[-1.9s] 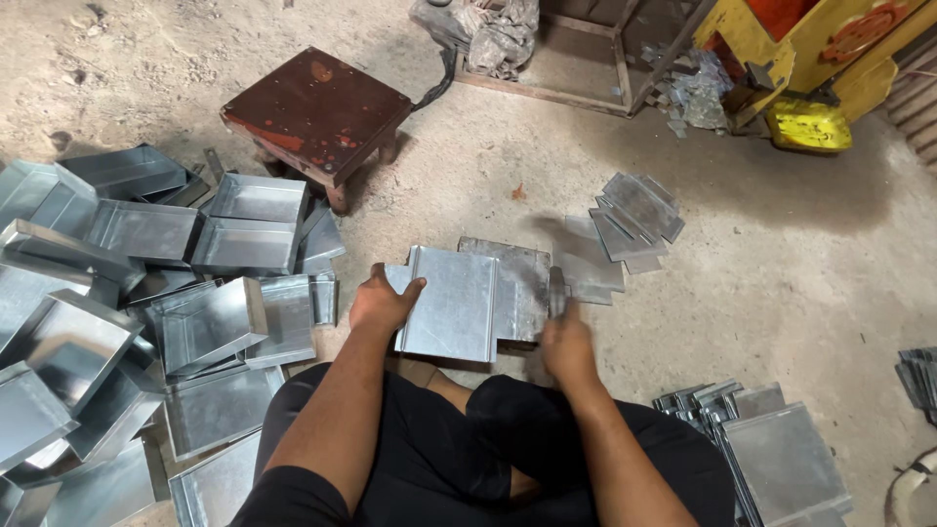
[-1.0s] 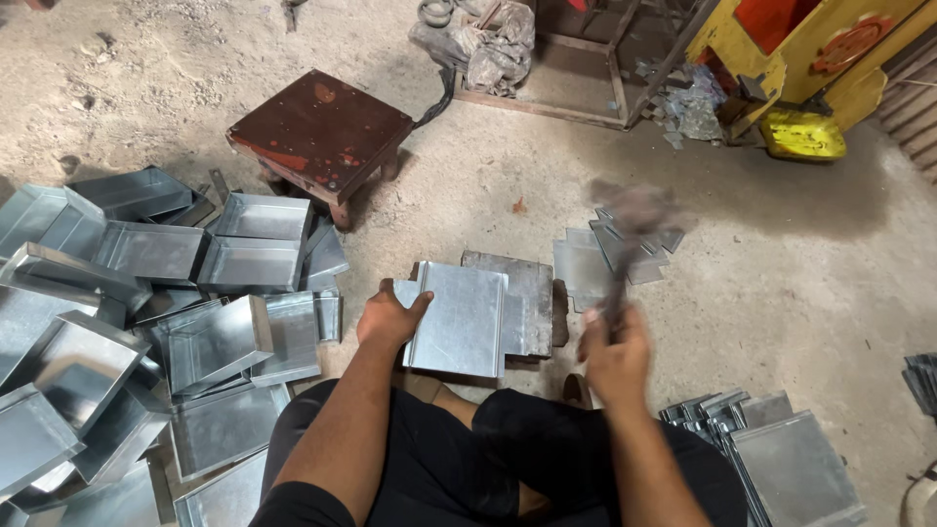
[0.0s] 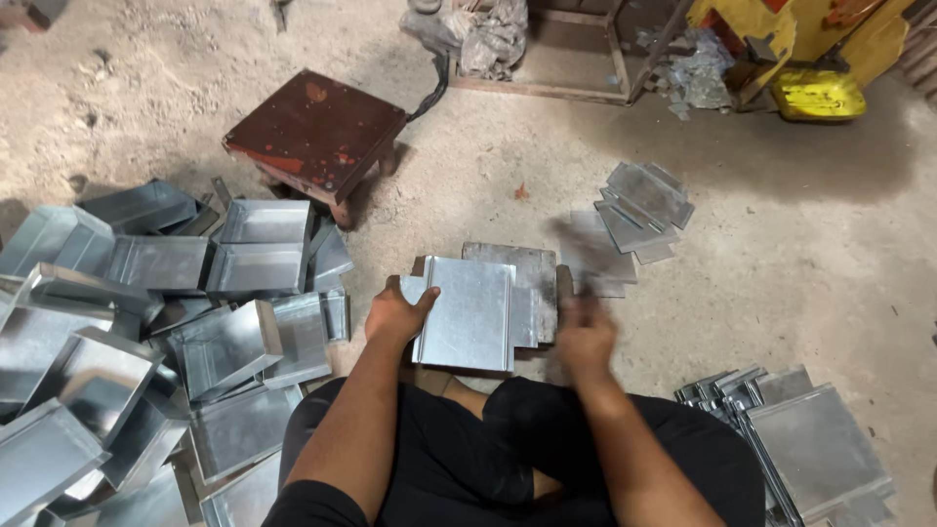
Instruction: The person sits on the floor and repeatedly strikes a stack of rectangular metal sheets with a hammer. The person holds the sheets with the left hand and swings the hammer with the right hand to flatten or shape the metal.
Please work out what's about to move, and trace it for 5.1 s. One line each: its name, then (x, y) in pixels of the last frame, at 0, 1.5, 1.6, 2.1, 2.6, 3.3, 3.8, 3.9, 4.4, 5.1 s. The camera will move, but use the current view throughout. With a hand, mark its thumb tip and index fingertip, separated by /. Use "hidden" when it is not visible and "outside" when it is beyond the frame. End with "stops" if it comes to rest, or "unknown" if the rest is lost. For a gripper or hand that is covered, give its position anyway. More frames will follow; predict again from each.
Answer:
hammer: (584, 263) (690, 208) (844, 279) (656, 215) (566, 242) (636, 219) (539, 265) (589, 230) (531, 283) (572, 251)
right hand: (559, 304)/(571, 286) (640, 278)/(654, 252) (684, 310)/(690, 278) (641, 291)/(640, 269) (579, 301)/(585, 290) (630, 285)/(629, 268) (561, 313)/(565, 300) (607, 293)/(610, 270) (553, 316)/(561, 313) (581, 308)/(585, 307)

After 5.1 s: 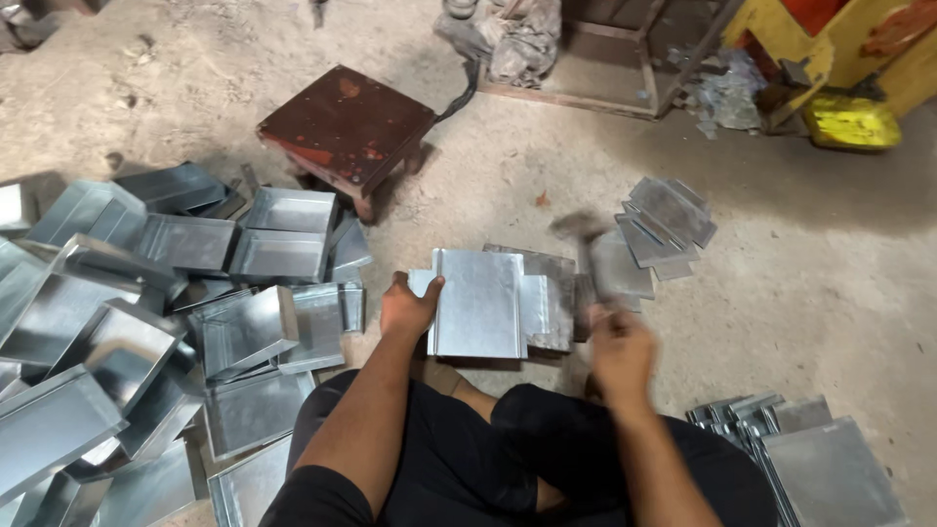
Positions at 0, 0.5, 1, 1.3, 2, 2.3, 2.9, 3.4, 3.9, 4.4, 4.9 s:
hammer: (590, 259) (535, 299) (850, 375) (582, 250) (676, 223) (843, 361) (822, 359) (841, 297) (615, 236) (547, 310) (615, 331)
left hand: (443, 282)/(405, 281) (432, 281)/(402, 282) (426, 277)/(404, 279) (422, 276)/(401, 278) (416, 275)/(402, 278) (435, 278)/(400, 278) stops
right hand: (596, 317)/(600, 315) (564, 328)/(569, 322) (667, 346)/(682, 314) (595, 313)/(608, 295) (664, 302)/(672, 281) (672, 348)/(684, 315) (760, 374)/(770, 318) (768, 323)/(792, 290) (611, 315)/(630, 296) (569, 348)/(580, 325) (599, 360)/(619, 331)

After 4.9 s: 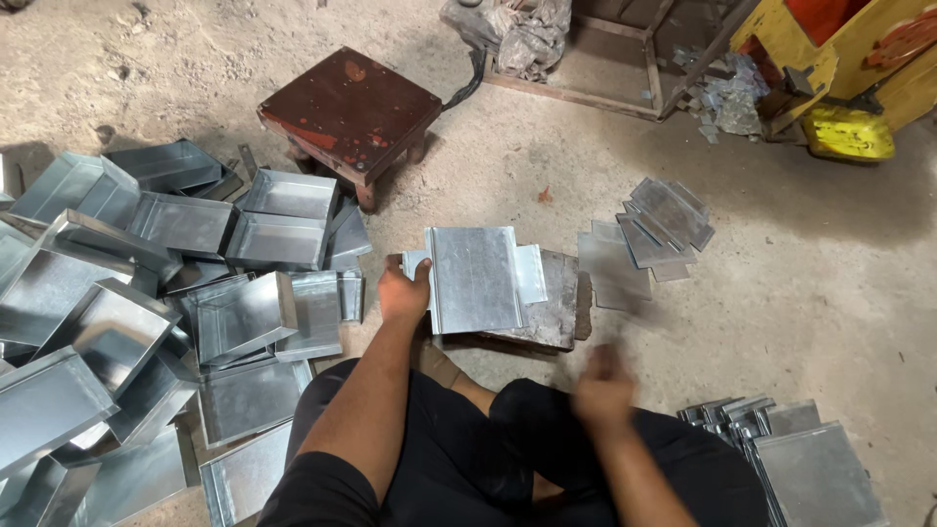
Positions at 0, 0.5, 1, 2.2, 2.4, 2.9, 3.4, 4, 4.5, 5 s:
hammer: (615, 322) (857, 347) (783, 216) (628, 239) (838, 318) (693, 217) (567, 280) (535, 311) (646, 325) (833, 324)
notched metal sheet with folded ridges: (474, 280) (472, 275) (471, 273) (470, 271) (468, 271) (463, 270) stops
left hand: (427, 261)/(402, 260) (423, 259)/(400, 259) (418, 257)/(398, 256) (425, 258)/(393, 256) (423, 258)/(392, 255) (418, 256)/(388, 254) stops
right hand: (598, 350)/(618, 323) (772, 343)/(807, 319) (704, 307)/(727, 283) (616, 318)/(630, 301) (744, 329)/(769, 303) (657, 306)/(677, 284) (571, 342)/(583, 321) (553, 328)/(567, 305) (605, 335)/(619, 316) (705, 329)/(726, 302)

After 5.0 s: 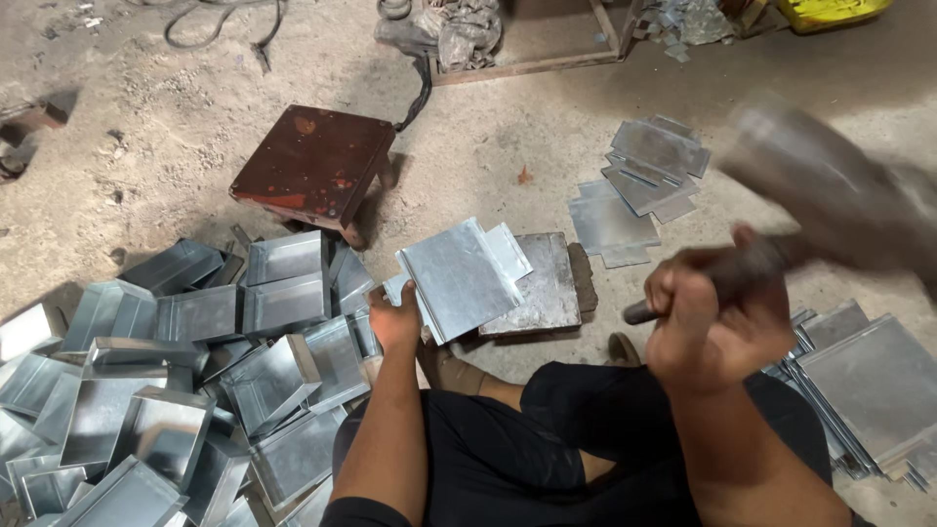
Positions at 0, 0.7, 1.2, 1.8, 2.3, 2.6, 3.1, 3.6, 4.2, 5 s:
hammer: (791, 246) (711, 307) (715, 247) (557, 300) (658, 228) (612, 269) (651, 259) (664, 226) (647, 251) (555, 289)
left hand: (411, 282)/(383, 289) (409, 283)/(382, 290) (408, 284)/(381, 290) (409, 287)/(380, 293) (410, 295)/(380, 268) (409, 288)/(392, 273) stops
right hand: (666, 289)/(679, 254) (614, 317)/(622, 295) (644, 302)/(660, 270) (561, 338)/(568, 310) (648, 294)/(654, 272) (601, 305)/(609, 279) (619, 299)/(629, 269) (634, 282)/(633, 268) (615, 298)/(618, 274) (572, 304)/(580, 283)

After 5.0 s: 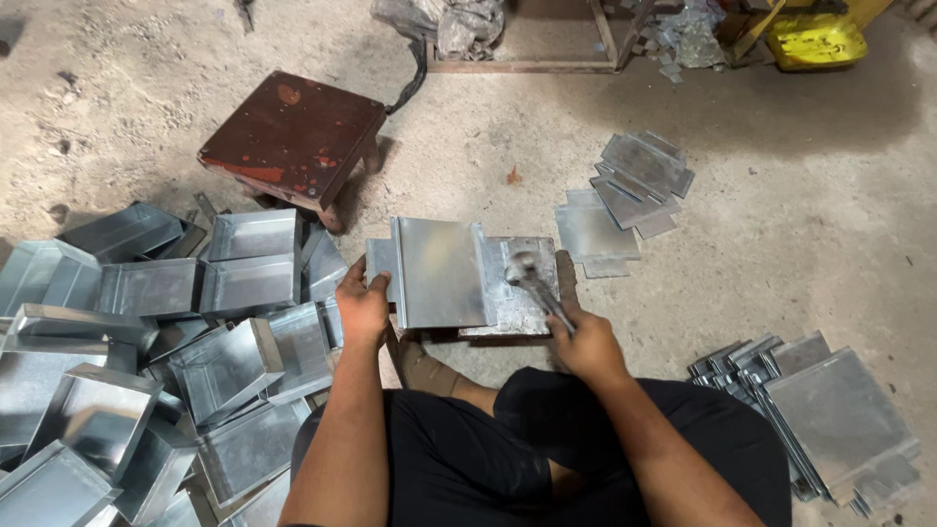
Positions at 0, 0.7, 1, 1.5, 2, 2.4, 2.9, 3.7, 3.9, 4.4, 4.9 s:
hammer: (540, 288) (599, 236) (551, 282) (563, 268) (578, 256) (596, 235) (550, 261) (549, 261) (547, 262) (604, 243) (572, 240)
notched metal sheet with folded ridges: (439, 272) (442, 275) (443, 274) (441, 280) (443, 279) (445, 281) (445, 282) (446, 292) (434, 287) (461, 293) (459, 297)
left hand: (385, 275)/(373, 256) (389, 276)/(377, 257) (389, 276)/(379, 257) (387, 276)/(379, 258) (388, 275)/(379, 256) (389, 277)/(381, 258) (388, 278)/(379, 259) (398, 291)/(392, 288) (390, 282)/(385, 277) (369, 311)/(382, 272) (423, 312)/(378, 286)
right hand: (556, 305)/(565, 284) (593, 285)/(601, 265) (562, 302)/(574, 282) (565, 301)/(573, 286) (572, 293)/(576, 276) (581, 278)/(587, 261) (553, 292)/(561, 272) (552, 292)/(559, 283) (553, 287)/(564, 283) (586, 274)/(587, 271) (575, 281)/(582, 262)

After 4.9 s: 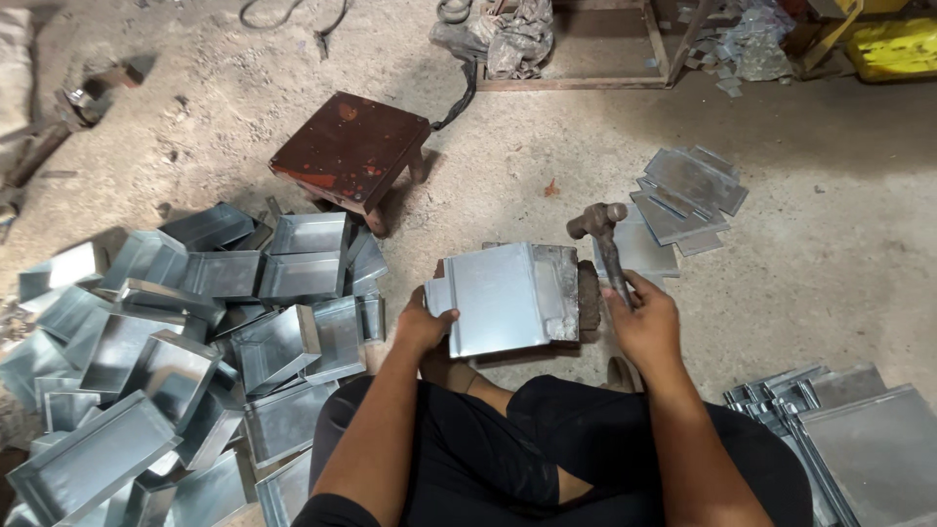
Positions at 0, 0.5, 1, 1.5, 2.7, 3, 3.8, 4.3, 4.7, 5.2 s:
hammer: (608, 249) (837, 324) (887, 195) (703, 184) (704, 177) (675, 284) (591, 261) (569, 293) (897, 281) (816, 190)
left hand: (460, 312)/(420, 285) (476, 306)/(431, 278) (478, 303)/(436, 280) (475, 302)/(434, 278) (472, 298)/(434, 293) (473, 300)/(435, 296) (470, 291)/(435, 296) (471, 292)/(435, 294) (472, 291)/(435, 294) (465, 287)/(434, 295)
right hand: (608, 289)/(618, 271) (719, 305)/(730, 280) (723, 272)/(769, 242) (664, 267)/(691, 235) (671, 270)/(690, 246) (636, 310)/(657, 287) (611, 315)/(622, 292) (608, 314)/(622, 294) (761, 308)/(776, 276) (733, 287)/(746, 259)

